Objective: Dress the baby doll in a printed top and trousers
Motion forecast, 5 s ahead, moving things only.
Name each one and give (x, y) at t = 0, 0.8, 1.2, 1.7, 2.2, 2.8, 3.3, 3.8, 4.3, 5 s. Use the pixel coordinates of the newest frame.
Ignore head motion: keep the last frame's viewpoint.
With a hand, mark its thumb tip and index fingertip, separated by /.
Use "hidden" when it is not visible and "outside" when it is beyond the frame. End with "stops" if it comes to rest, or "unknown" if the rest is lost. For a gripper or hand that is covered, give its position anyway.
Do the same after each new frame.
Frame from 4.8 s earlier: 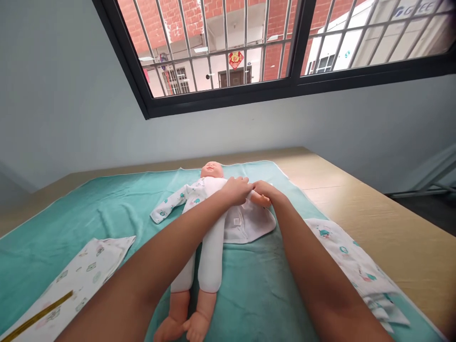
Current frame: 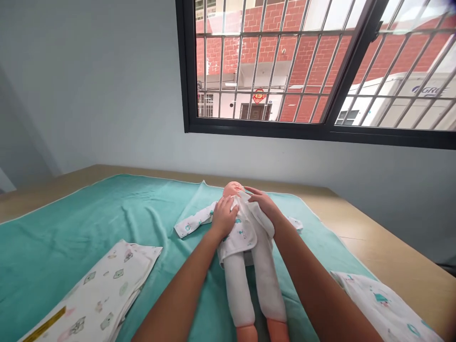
printed baby trousers: (381, 308) (381, 308) (381, 308) (381, 308) (381, 308) (381, 308) (381, 308) (381, 308) (381, 308) (383, 331)
left hand: (237, 206)/(237, 200) (247, 207)/(247, 204) (243, 211)/(246, 204) (233, 252)/(237, 244) (239, 264)/(245, 261) (241, 249)/(249, 244) (234, 255)/(240, 251) (243, 268)/(252, 267) (248, 284)/(257, 284) (245, 279)/(259, 278)
right hand: (248, 202)/(243, 190) (263, 241)/(258, 240) (248, 267)/(241, 270) (254, 266)/(246, 241) (261, 245)/(251, 231) (255, 252)/(245, 236) (255, 259)/(243, 246) (256, 259)/(248, 259) (367, 327)/(348, 306) outside/(399, 336)

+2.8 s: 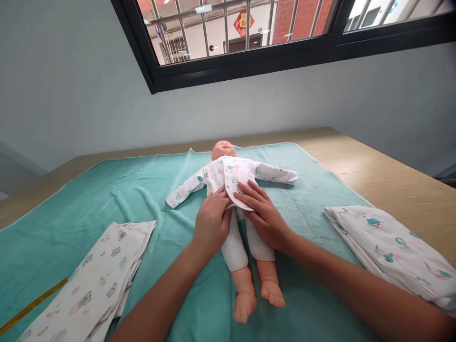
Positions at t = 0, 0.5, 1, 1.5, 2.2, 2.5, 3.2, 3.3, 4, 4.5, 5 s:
printed baby trousers: (390, 248) (390, 248) (390, 248) (390, 248) (374, 248) (368, 250) (376, 249) stops
left hand: (229, 207)/(237, 200) (222, 214)/(228, 209) (231, 224)/(240, 221) (238, 236)/(247, 235) (235, 233)/(246, 230) (230, 217)/(228, 201) (187, 202)/(182, 197) (185, 204)/(177, 197) (210, 214)/(209, 199) (210, 212)/(210, 199) (228, 223)/(237, 214)
right hand: (245, 206)/(233, 193) (245, 212)/(231, 203) (244, 213)/(236, 215) (358, 251)/(340, 237) (418, 271)/(390, 249) (350, 278)/(333, 244) (270, 185)/(269, 185) (273, 188)/(276, 183) (262, 210)/(259, 194) (263, 218)/(262, 197) (449, 276)/(432, 259)

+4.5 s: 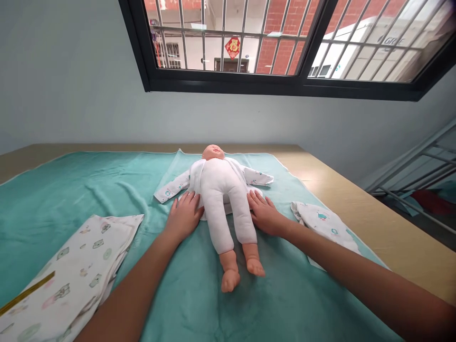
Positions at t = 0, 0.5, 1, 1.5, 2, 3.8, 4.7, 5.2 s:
printed baby trousers: (326, 229) (326, 229) (330, 236) (376, 236) (323, 226) (282, 265) (253, 295) (267, 298)
left hand: (200, 206)/(200, 195) (220, 212)/(229, 204) (266, 225)/(276, 224) (363, 232)/(350, 235) (287, 176)/(288, 197) (201, 166)/(227, 182) (219, 236)/(217, 239) (286, 320)/(276, 300)
right hand: (247, 212)/(246, 196) (364, 245)/(356, 237) (355, 268)/(346, 251) (367, 235)/(361, 229) (312, 194)/(308, 188) (339, 137)/(311, 150) (269, 244)/(272, 248) (287, 301)/(290, 302)

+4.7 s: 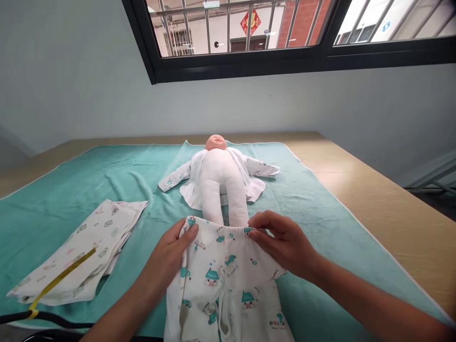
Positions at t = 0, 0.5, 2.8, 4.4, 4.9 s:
printed baby trousers: (227, 283) (235, 291) (209, 292) hidden hidden
left hand: (201, 224)/(204, 228) (257, 312)/(253, 292) (183, 251)/(209, 275) unknown
right hand: (251, 237)/(255, 240) (258, 294)/(266, 296) (255, 318)/(211, 296) unknown

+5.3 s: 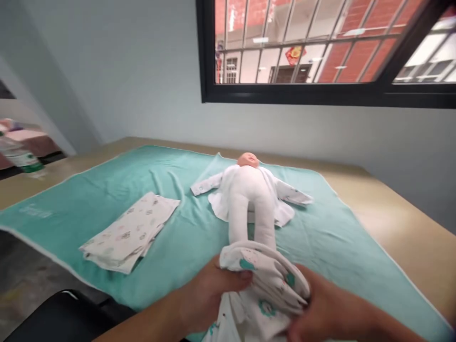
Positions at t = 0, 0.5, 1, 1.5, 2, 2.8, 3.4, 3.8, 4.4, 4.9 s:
baby doll: (251, 202) (251, 202) (251, 202) (251, 202) (253, 199) (254, 198) (251, 195) (251, 197) (252, 197) (251, 193)
printed baby trousers: (258, 290) (274, 310) (271, 307) (267, 280) (261, 261) (262, 262) (252, 250) (254, 254) (256, 254) (252, 250)
left hand: (255, 272)/(273, 263) (267, 301)/(269, 308) (277, 291)/(274, 253) (273, 260)/(281, 233) (269, 242)/(279, 228) (271, 240)/(274, 213) (267, 209)/(270, 207) (265, 252)/(270, 206) (265, 231)/(279, 208) (262, 217)/(269, 194)
right hand: outside/(261, 283) outside/(261, 309) (271, 298)/(268, 264) (277, 277)/(272, 235) (285, 243)/(275, 224) (288, 253)/(280, 224) (286, 230)/(279, 213) (280, 228)/(276, 211) (279, 234)/(276, 214) (282, 226)/(276, 213)

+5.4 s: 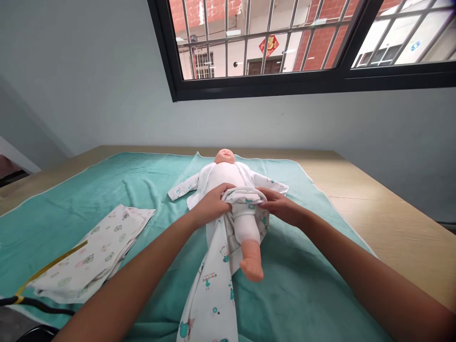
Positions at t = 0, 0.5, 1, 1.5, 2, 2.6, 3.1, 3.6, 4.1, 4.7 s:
printed baby trousers: (224, 245) (226, 254) (227, 255) (226, 249) (226, 249) (225, 261) (226, 266) (226, 265) (232, 264) (233, 266)
left hand: (235, 207)/(241, 192) (247, 220)/(244, 221) (240, 204)/(240, 201) (232, 187)/(231, 184) (225, 198)/(228, 190) (227, 232)/(230, 214) (243, 221)/(252, 211) (227, 216)/(233, 205) (222, 291)/(226, 295) (238, 227)/(233, 217)
right hand: (257, 205)/(249, 198) (258, 225)/(252, 221) (254, 218)/(250, 223) (249, 194)/(248, 195) (250, 190)/(254, 188) (250, 239)/(250, 245) (257, 281)/(266, 292) (256, 248)/(267, 258) (219, 204)/(217, 199) (230, 220)/(235, 216)

